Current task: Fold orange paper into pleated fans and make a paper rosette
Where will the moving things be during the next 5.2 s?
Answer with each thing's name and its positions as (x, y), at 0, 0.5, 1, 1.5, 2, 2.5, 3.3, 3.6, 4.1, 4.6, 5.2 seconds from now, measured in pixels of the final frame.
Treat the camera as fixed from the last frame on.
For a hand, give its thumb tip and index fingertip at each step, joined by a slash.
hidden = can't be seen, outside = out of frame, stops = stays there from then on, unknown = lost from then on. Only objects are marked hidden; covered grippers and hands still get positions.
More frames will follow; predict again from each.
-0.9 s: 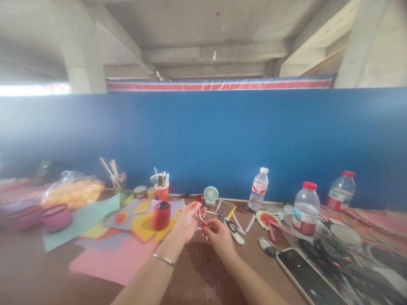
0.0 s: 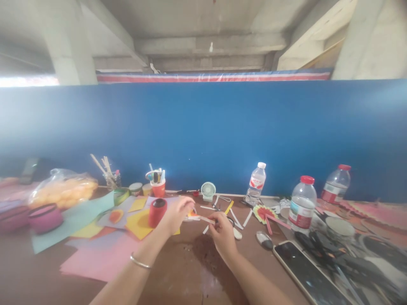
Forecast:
orange pleated paper fan: (205, 220) (202, 226) (202, 229) (207, 230) (205, 226) (208, 217) (210, 212) (207, 211) stops
white tape backing strip: (205, 219) (205, 219) (204, 219) (204, 220) (208, 216) (212, 213) (212, 210) hidden hidden hidden hidden
left hand: (191, 205)/(195, 206) (201, 227)/(201, 227) (200, 225)/(200, 225) (203, 220)/(204, 218) (204, 222)/(203, 222) (203, 223)/(202, 220) (205, 223)/(204, 223) (205, 225)/(204, 224) stops
right hand: (213, 224)/(209, 222) (205, 227)/(203, 226) (204, 229)/(204, 232) (205, 222)/(206, 230) (207, 226)/(207, 224) (211, 224)/(206, 220) (211, 226)/(205, 221) (211, 225)/(207, 222) stops

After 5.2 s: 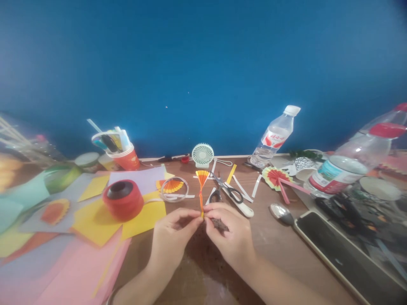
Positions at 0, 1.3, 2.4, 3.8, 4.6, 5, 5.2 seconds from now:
orange pleated paper fan: (202, 194) (208, 200) (208, 197) (209, 193) stops
white tape backing strip: hidden (231, 186) (273, 162) hidden hidden hidden hidden
right hand: (212, 219)/(206, 221) (247, 180)/(247, 181) (268, 165)/(263, 165) (201, 215)/(200, 213) (202, 216)/(200, 214) stops

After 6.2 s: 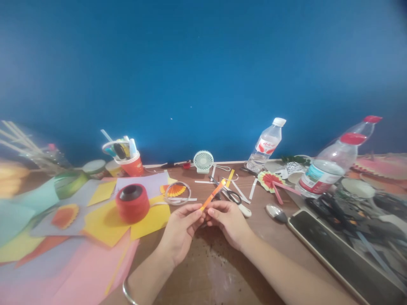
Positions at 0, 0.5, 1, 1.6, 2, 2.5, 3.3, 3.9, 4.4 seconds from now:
orange pleated paper fan: (212, 196) (214, 198) (216, 201) (207, 211) (205, 213) (197, 206) (199, 207) (196, 206) (197, 209)
left hand: (202, 212)/(201, 207) (204, 213)/(203, 208) (205, 215)/(205, 211) (206, 213)/(206, 211) (204, 213)/(204, 211) (196, 204)/(196, 204) stops
right hand: (208, 211)/(207, 208) (209, 209)/(209, 208) (210, 208)/(210, 211) (206, 224)/(206, 228) (203, 225)/(204, 230) (206, 217)/(203, 219) (199, 224)/(201, 217) (205, 220)/(201, 210) (205, 220)/(199, 210)

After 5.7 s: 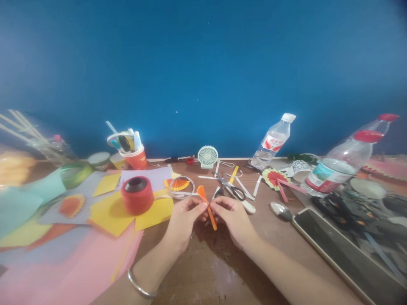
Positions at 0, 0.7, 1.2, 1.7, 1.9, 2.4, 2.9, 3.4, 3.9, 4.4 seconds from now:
right hand: (211, 204)/(210, 209) (214, 211)/(210, 208) (215, 211)/(206, 207) (216, 213)/(205, 209) (216, 212)/(207, 208) (215, 211)/(207, 201) (215, 213)/(206, 203) (214, 215)/(209, 205) (215, 216)/(205, 201) (215, 215)/(207, 200)

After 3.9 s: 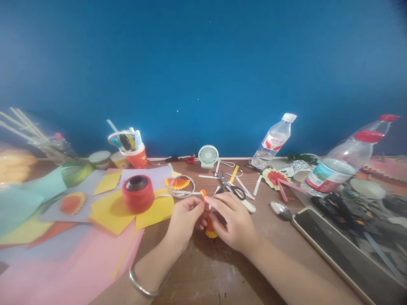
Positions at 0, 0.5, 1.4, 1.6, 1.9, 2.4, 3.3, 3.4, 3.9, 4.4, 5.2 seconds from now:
orange pleated paper fan: (207, 213) (209, 213) (206, 217) (206, 217) (206, 218) (207, 218) (207, 215) (208, 214) (207, 209) (209, 198) (211, 201)
left hand: (207, 203)/(205, 211) (208, 203)/(210, 207) (202, 199)/(201, 207) (202, 199)/(201, 208) (204, 201)/(204, 209) (205, 201)/(205, 206) (209, 204)/(209, 207) (207, 202)/(208, 207) (204, 198)/(205, 198) (202, 198)/(202, 195) (206, 203)/(205, 200)
right hand: (215, 215)/(205, 199) (215, 214)/(208, 199) (213, 217)/(205, 199) (212, 218)/(204, 200) (213, 218)/(205, 200) (213, 217)/(208, 199) (214, 214)/(210, 193) (215, 213)/(210, 194) (230, 202)/(221, 192) (215, 202)/(217, 198) (215, 203)/(217, 199)

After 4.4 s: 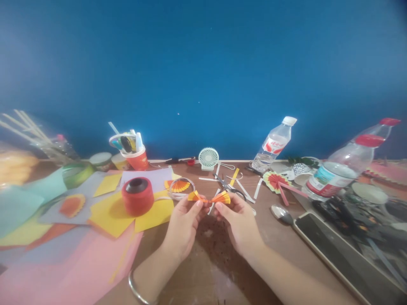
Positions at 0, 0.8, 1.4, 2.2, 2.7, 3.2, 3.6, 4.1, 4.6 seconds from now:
left hand: (202, 201)/(202, 198) (207, 206)/(205, 203) (208, 208)/(206, 207) (210, 211)/(208, 205) (208, 208)/(208, 210) (211, 211)/(211, 214) (212, 212)/(211, 216) (212, 213)/(212, 219) (209, 216)/(214, 216)
right hand: (215, 206)/(217, 201) (215, 207)/(217, 203) (214, 207)/(213, 211) (212, 211)/(215, 215) (211, 210)/(211, 211) (211, 212)/(215, 212) (212, 212)/(214, 213) (212, 214)/(212, 207) (211, 218)/(210, 206)

